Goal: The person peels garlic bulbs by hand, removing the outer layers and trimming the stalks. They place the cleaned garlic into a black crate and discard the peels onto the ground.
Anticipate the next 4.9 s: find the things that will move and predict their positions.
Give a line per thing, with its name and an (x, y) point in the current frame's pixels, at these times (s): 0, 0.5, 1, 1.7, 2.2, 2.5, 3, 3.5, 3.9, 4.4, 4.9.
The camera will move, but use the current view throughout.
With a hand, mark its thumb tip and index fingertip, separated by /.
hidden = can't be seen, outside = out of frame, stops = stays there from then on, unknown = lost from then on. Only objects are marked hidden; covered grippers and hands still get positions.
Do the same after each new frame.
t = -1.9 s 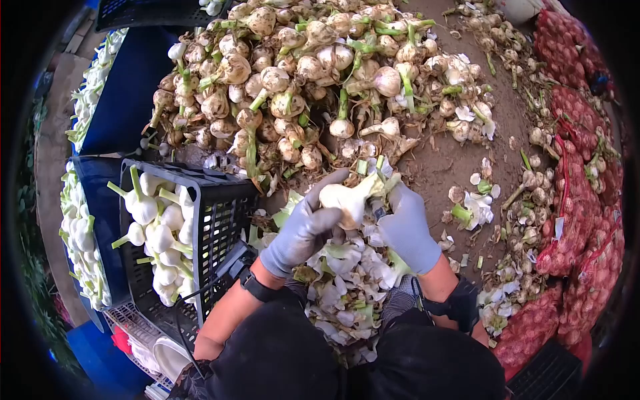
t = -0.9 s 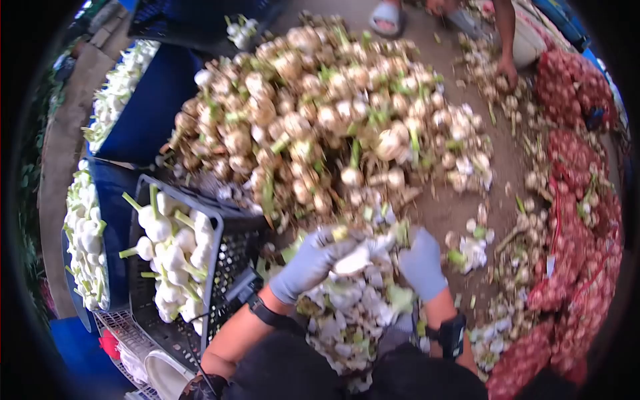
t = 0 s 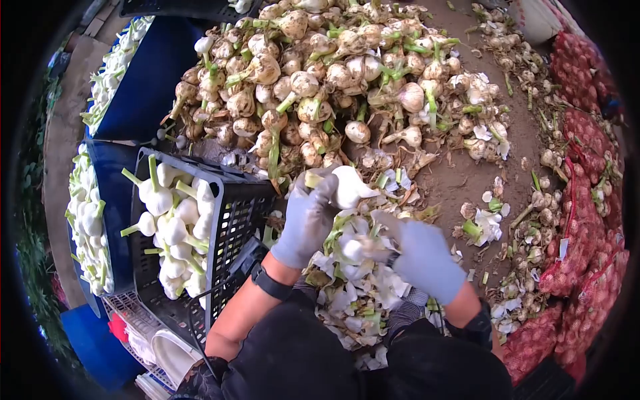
garlic bulb with stalk: (346, 187) (216, 228) hidden hidden hidden hidden hidden hidden hidden hidden hidden
garlic bulb with stalk: hidden (411, 223) (383, 217) (366, 210) (357, 214) (362, 201) (390, 211) (352, 198) (322, 195) hidden hidden
pile of garlic peels: (355, 280) (355, 280) (355, 280) (355, 280) (355, 280) (355, 280) (355, 280) (355, 280) (355, 280) (352, 272) (339, 308)
left hand: (329, 175)/(342, 168) (182, 223)/(195, 196) (386, 236)/(395, 195) (376, 234)/(376, 190) (375, 235)/(370, 204) (350, 190)/(349, 179) (358, 204)/(359, 198) (375, 210)/(360, 173) (307, 174)/(336, 163) (135, 205)/(123, 191) (351, 344)/(367, 318)
right hand: (388, 243)/(385, 219) (440, 192)/(439, 176) (423, 215)/(413, 204) (391, 217)/(382, 217) (384, 215)/(379, 207) (383, 217)/(374, 212) (403, 213)/(400, 201) (382, 242)/(379, 229) (420, 242)/(417, 231) (369, 248)/(359, 219) (341, 299)/(334, 294)

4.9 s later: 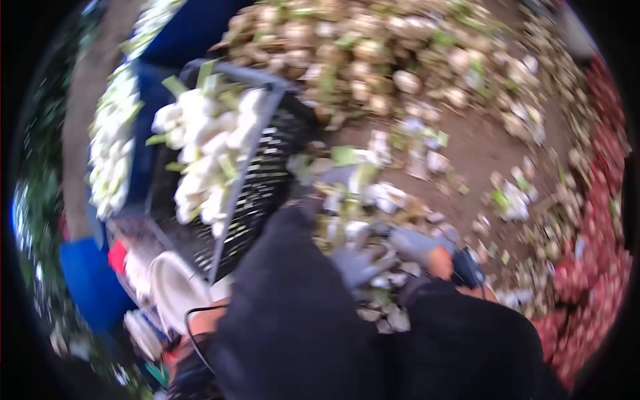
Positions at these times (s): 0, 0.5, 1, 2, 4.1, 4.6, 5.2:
pile of garlic peels: (372, 235) (273, 284) (275, 274) hidden (254, 271) (254, 271) hidden
left hand: (369, 292)/(394, 260) (296, 285)/(297, 273) (247, 372)/(244, 367) (416, 148)/(415, 109) (153, 19)/(161, 19) (186, 131)/(188, 116) (331, 121)/(345, 96)
right hand: (369, 238)/(360, 235) (379, 213)/(374, 201) (415, 220)/(413, 207) (422, 116)/(414, 127) (417, 182)/(412, 164) (420, 180)/(414, 164) (420, 142)/(403, 123)

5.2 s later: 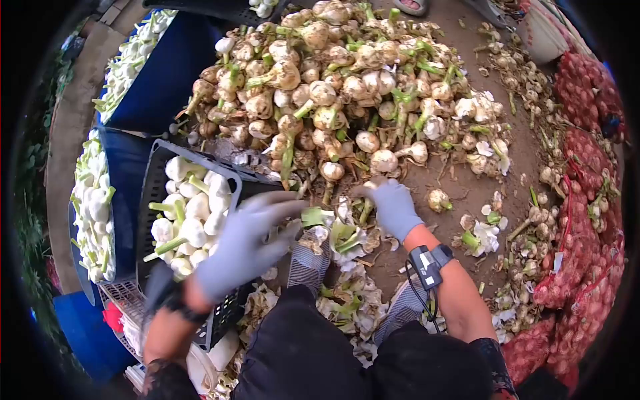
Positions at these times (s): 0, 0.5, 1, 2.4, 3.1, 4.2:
garlic bulb with stalk: (374, 187) (373, 221) (367, 212) (370, 219) (299, 188) hidden
large garlic bulb with stalk: (384, 161) (384, 161) (384, 161) (384, 161) (384, 161) (372, 210)
left hand: (291, 230)/(301, 204) (382, 236)/(383, 188) (381, 239)/(382, 198) (370, 200)/(369, 200) (279, 167)/(297, 153) (377, 228)/(383, 187)
right hand: (384, 206)/(366, 188) (383, 214)/(375, 217) (392, 218)/(379, 225) (400, 217)/(403, 214) (354, 260)/(355, 213) (386, 201)/(382, 219)

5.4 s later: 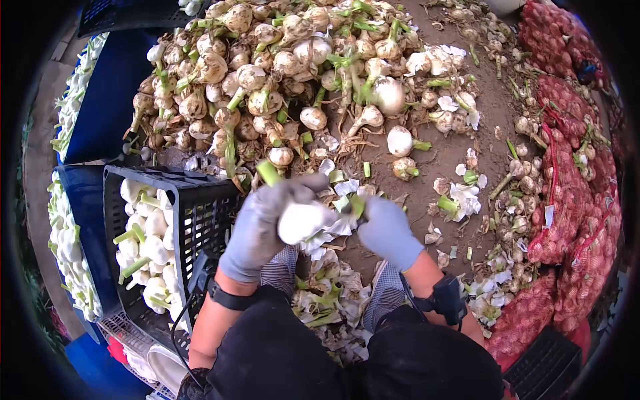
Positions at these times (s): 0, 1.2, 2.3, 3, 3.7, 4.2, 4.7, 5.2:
large garlic bulb with stalk: (301, 222) (252, 198) hidden hidden hidden hidden hidden hidden
garlic bulb with stalk: hidden hidden (336, 206) (313, 188) (304, 210) (182, 108) hidden hidden
garlic bulb with stalk: hidden hidden hidden hidden hidden (306, 221) (309, 227) (317, 206)
left hand: (276, 188)/(311, 189) (233, 179)/(267, 179) (345, 224)/(343, 179) (305, 189)/(318, 167) (297, 188)/(311, 187) (184, 124)/(178, 108) (292, 218)/(292, 193) (324, 224)/(312, 186)
right hand: (353, 220)/(350, 215) (284, 216)/(295, 200) (347, 196)/(340, 187) (333, 197)/(329, 184) (354, 220)/(357, 217) (365, 252)/(358, 242) (321, 237)/(316, 221) (337, 203)/(328, 205)

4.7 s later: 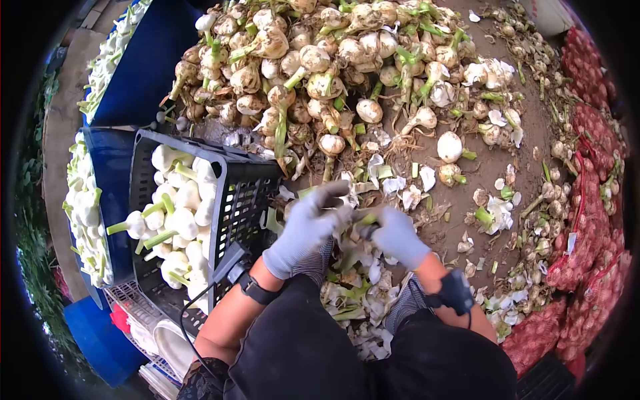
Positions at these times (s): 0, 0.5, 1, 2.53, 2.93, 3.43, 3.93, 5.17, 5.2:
garlic bulb with stalk: (352, 220) (370, 199) (375, 200) (166, 46) hidden hidden hidden hidden hidden
garlic bulb with long dry stalk: hidden hidden hidden (387, 170) (376, 180) (384, 187) (376, 189) (381, 197) (378, 199)
left hand: (347, 208)/(347, 183) (378, 218)/(369, 178) (389, 215)/(384, 177) (151, 84)/(204, 41) (381, 191)/(374, 156) (388, 207)/(388, 167) (380, 206)/(381, 168) (394, 209)/(385, 161) (388, 199)/(381, 161)
right hand: (364, 232)/(360, 215) (394, 199)/(382, 200) (395, 209)/(387, 197) (404, 225)/(382, 201) (395, 180)/(387, 165) (400, 182)/(389, 182) (396, 194)/(392, 189) (405, 192)/(402, 164) (407, 193)/(403, 166)

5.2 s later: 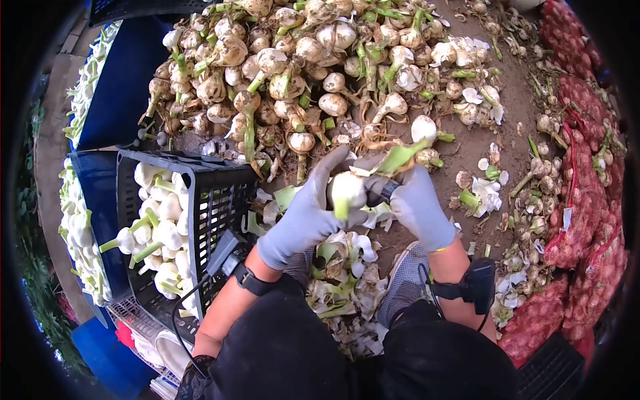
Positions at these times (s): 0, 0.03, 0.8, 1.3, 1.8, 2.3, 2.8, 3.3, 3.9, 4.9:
garlic bulb with long dry stalk: (346, 190) (342, 193) (56, 81) hidden hidden hidden hidden hidden hidden hidden
garlic bulb with green stalk: (333, 104) (333, 104) (333, 104) (329, 150) (351, 181) (341, 165) (348, 189) (339, 203) (341, 156) hidden
left hand: (358, 202)/(347, 153) (350, 191)/(342, 153) (89, 102)/(108, 70) (337, 154)/(322, 134) (360, 204)/(357, 154) (336, 169)/(354, 146) (360, 196)/(357, 167) (329, 183)/(345, 171) (341, 158)/(339, 148) (284, 193)/(269, 175)
right hand: (370, 182)/(366, 154) (372, 184)/(366, 156) (365, 166)/(351, 143) (345, 160)/(330, 129) (376, 166)/(373, 189) (367, 178)/(356, 168) (352, 210)/(348, 191) (413, 182)/(421, 182) (351, 189)/(368, 145) (343, 206)/(336, 196)

